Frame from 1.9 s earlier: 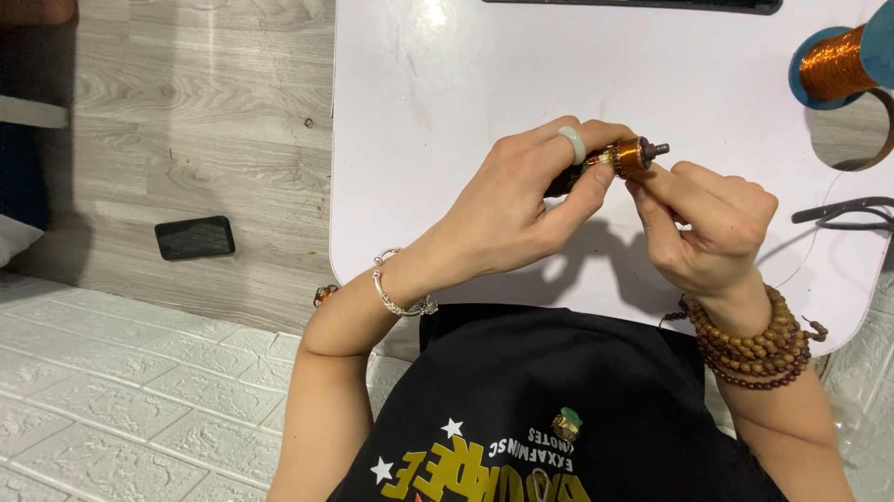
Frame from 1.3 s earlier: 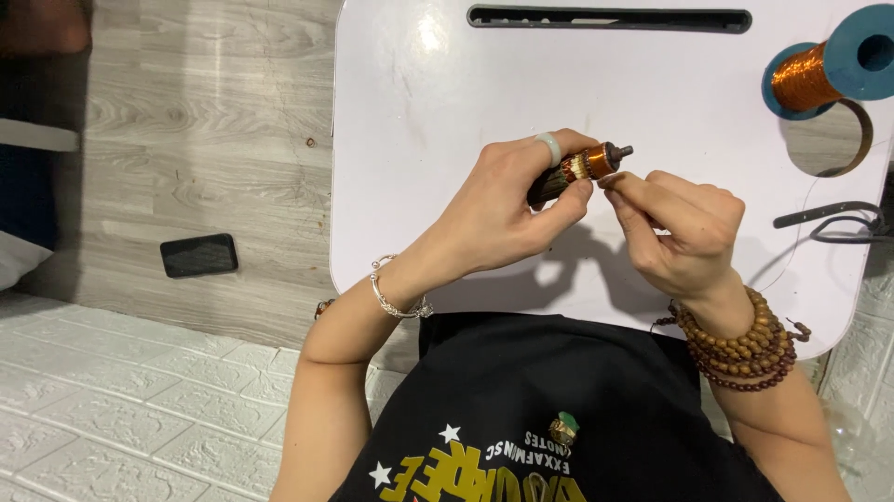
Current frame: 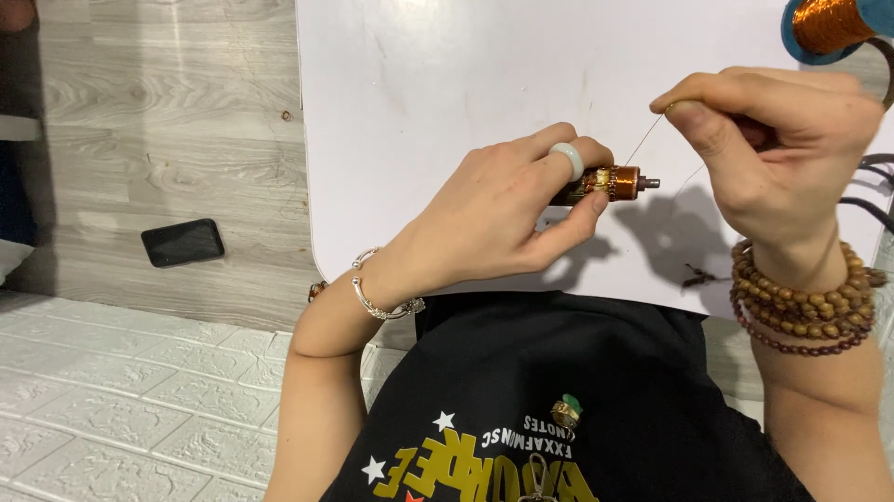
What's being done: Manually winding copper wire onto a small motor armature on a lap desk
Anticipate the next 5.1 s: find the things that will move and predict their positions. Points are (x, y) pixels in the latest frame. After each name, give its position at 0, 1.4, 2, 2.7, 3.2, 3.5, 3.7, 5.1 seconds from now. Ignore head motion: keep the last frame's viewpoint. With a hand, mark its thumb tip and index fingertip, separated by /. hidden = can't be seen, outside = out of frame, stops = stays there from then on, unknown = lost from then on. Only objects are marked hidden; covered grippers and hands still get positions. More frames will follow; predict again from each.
small motor armature: (590, 184) (599, 214) (577, 151) (561, 147) (550, 152) (555, 146) (555, 145) (578, 156)
thin copper wire strand: (644, 138) (630, 150) (618, 161) (601, 177) (607, 175) (621, 164) (623, 162) (595, 169)
left hand: (596, 198)/(600, 167) (617, 231)/(605, 182) (578, 177)/(589, 115) (569, 167)/(584, 123) (572, 187)/(584, 130) (564, 149)/(594, 127) (564, 147)/(603, 129) (591, 171)/(596, 130)
right hand: (665, 105)/(666, 105) (646, 101)/(650, 113) (627, 156)/(622, 146) (623, 202)/(616, 200) (636, 203)/(628, 200) (658, 196)/(655, 194) (661, 195)/(658, 191) (612, 177)/(604, 173)

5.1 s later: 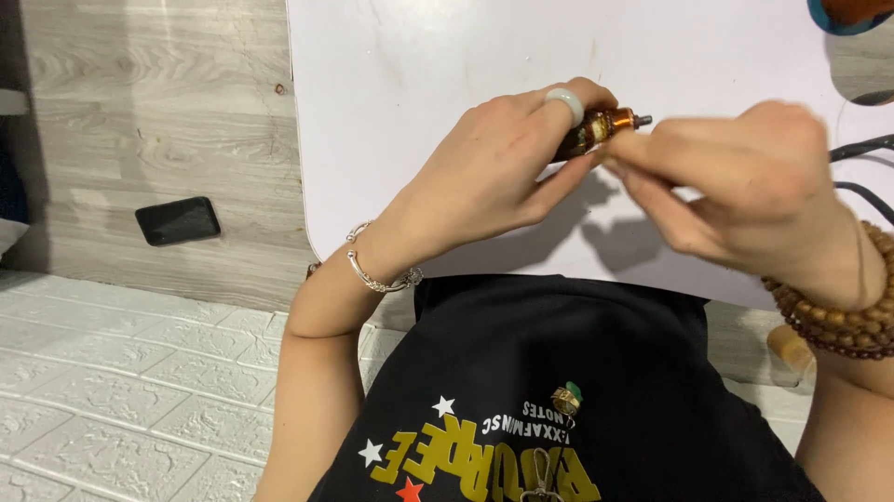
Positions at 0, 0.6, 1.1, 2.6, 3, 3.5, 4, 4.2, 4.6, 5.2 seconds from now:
small motor armature: (584, 135) (595, 163) (594, 175) (571, 113) (575, 107) (568, 111) (567, 110) (569, 114) (572, 117) (597, 107)
thin copper wire strand: (601, 151) (614, 127) (614, 138) (594, 130) (609, 123) (603, 126) (603, 127) (604, 127) (607, 132) (637, 105)
left hand: (597, 152)/(604, 107) (597, 180)/(592, 136) (595, 189)/(584, 160) (573, 117)/(601, 110) (573, 119)/(600, 117) (579, 122)/(603, 100) (582, 125)/(604, 91) (566, 120)/(605, 95) (580, 123)/(608, 99) (552, 118)/(628, 36)
right hand: (619, 158)/(611, 154) (627, 107)/(628, 103) (630, 111)/(634, 116) (614, 138)/(605, 134) (625, 135)/(615, 138) (622, 133)/(615, 135) (624, 135)/(613, 138) (627, 133)/(616, 133) (630, 140)/(626, 141) (650, 119)/(639, 125)

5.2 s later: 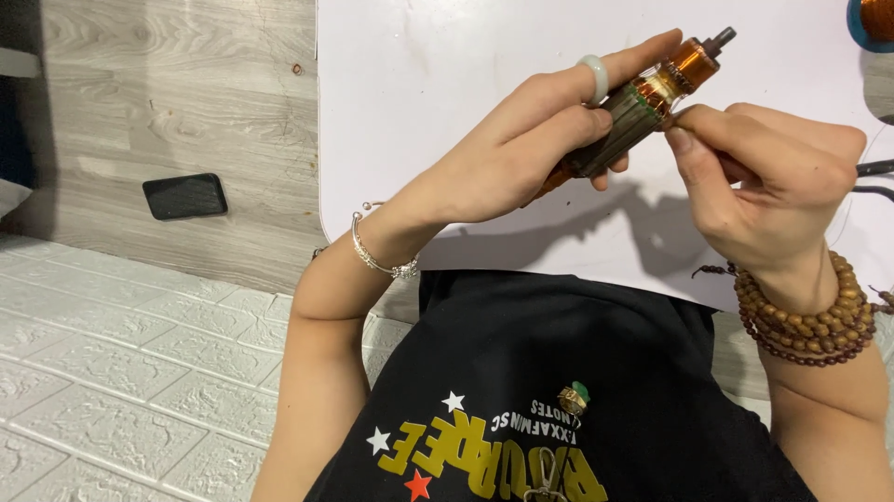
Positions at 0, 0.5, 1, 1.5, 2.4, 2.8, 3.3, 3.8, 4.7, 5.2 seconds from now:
small motor armature: (636, 109) (643, 108) (637, 120) (640, 173) (649, 203) (618, 132) (609, 134) (613, 118) (633, 175) (626, 163)
thin copper wire strand: (670, 110) (656, 127) (659, 144) (662, 150) (666, 175) (643, 157) (649, 156) (644, 147) (657, 160) (643, 194)
left hand: (589, 116)/(674, 38) (606, 131)/(673, 40) (631, 146)/(658, 68) (621, 189)/(654, 139) (631, 217)/(667, 160) (619, 149)/(656, 107) (613, 160)/(651, 106) (608, 156)/(641, 88) (627, 192)/(638, 140) (630, 187)/(633, 145)
right hand: (682, 126)/(670, 131) (665, 140)/(660, 141) (675, 152)/(673, 156) (683, 140)/(681, 148) (680, 168)/(671, 163) (667, 169)/(656, 160) (669, 172)/(658, 174) (660, 172)/(654, 174) (698, 153)/(687, 160) (673, 199)/(667, 197)

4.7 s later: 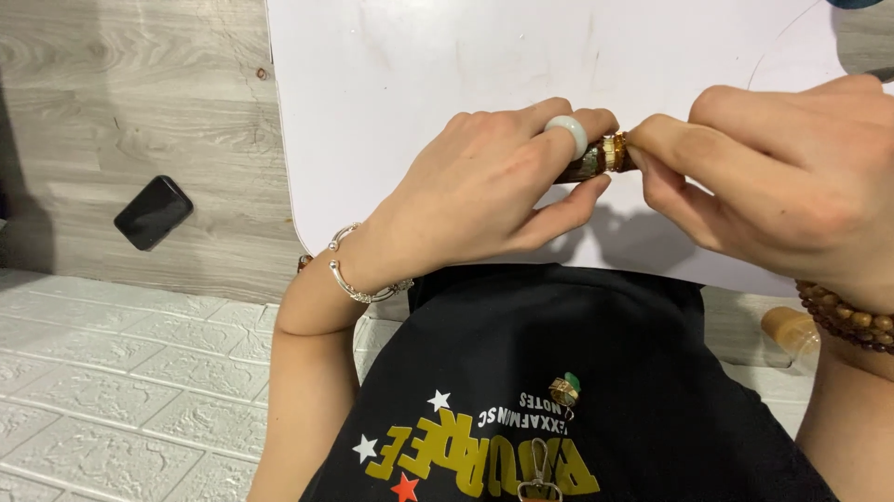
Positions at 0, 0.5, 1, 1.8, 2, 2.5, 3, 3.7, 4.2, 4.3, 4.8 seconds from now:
small motor armature: (598, 158) (589, 147) (608, 192) (585, 100) (574, 100) (568, 105) (566, 121) (587, 113) (612, 163) (617, 176) (613, 191)
thin copper wire strand: (624, 139) (612, 176) (636, 148) (615, 125) (609, 126) (618, 140) (626, 157) (639, 138) (636, 143) (637, 145) (632, 152)
left hand: (593, 176)/(600, 121) (595, 171)/(595, 127) (604, 206)/(600, 153) (594, 146)/(605, 52) (582, 135)/(599, 51) (575, 125)/(617, 67) (571, 149)/(614, 95) (605, 140)/(632, 67) (610, 181)/(617, 111) (614, 193)/(620, 124) (609, 197)/(618, 132)
right hand: (665, 129)/(653, 137) (642, 179)/(636, 178) (655, 112)/(661, 122) (625, 145)/(618, 144) (621, 148)/(613, 151) (633, 170)/(626, 173) (651, 190)/(642, 190) (654, 162)/(647, 165) (670, 128)/(666, 134) (661, 128)/(662, 136) (643, 135)/(646, 131)

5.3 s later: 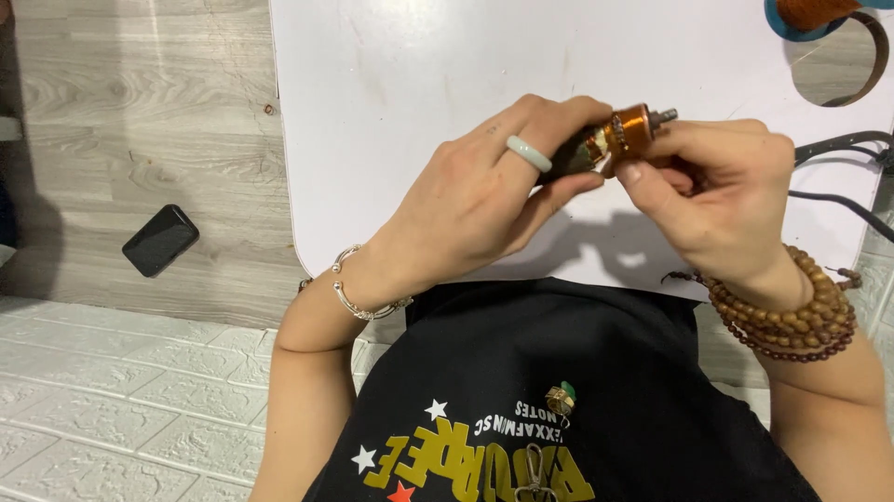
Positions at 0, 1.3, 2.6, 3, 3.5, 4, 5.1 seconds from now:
small motor armature: (590, 146) (605, 221) (594, 190) (602, 203) (606, 197) (574, 153) (573, 168)
thin copper wire strand: (612, 167) (627, 188) (614, 169) (621, 170) (751, 94) (748, 104) (736, 114)
left hand: (595, 177)/(599, 108) (594, 230)/(607, 179) (587, 195)/(592, 146) (584, 212)/(603, 166) (597, 209)/(622, 160) (586, 174)/(592, 123) (574, 186)/(587, 151)
right hand: (623, 167)/(621, 167) (648, 175)/(646, 180) (630, 159)/(633, 163) (638, 156)/(634, 155) (627, 192)/(616, 169) (612, 169)/(613, 175) (613, 175)/(613, 181)

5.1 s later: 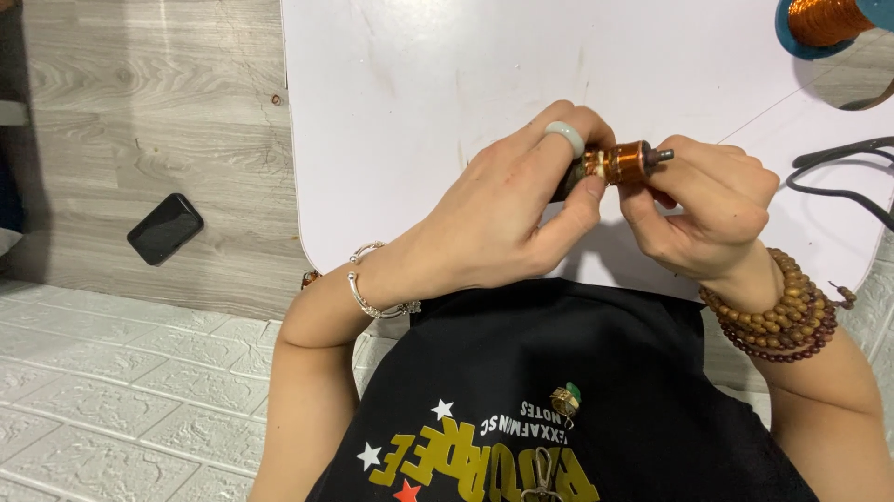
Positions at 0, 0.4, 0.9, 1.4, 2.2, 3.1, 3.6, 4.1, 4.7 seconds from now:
small motor armature: (590, 167) (593, 176) (591, 181) (606, 193) (662, 222) (685, 246) (689, 265) (705, 250) (722, 244)
thin copper wire strand: (757, 117) (755, 118) (754, 120) (754, 127) (769, 146) (800, 137) (826, 130) stops
left hand: (590, 185)/(604, 150) (595, 194)/(612, 149) (596, 198)/(612, 159) (623, 213)/(615, 160) (693, 241)/(658, 167) (710, 283)/(712, 174) (716, 294)/(711, 211) (711, 256)/(713, 178) (739, 232)/(724, 172)
right hand: (626, 175)/(626, 182) (624, 177)/(629, 181) (624, 179)/(630, 178) (633, 202)/(644, 203) (693, 253)/(680, 213) (738, 286)/(753, 194) (725, 311)/(751, 224) (712, 288)/(736, 183) (702, 264)/(749, 194)

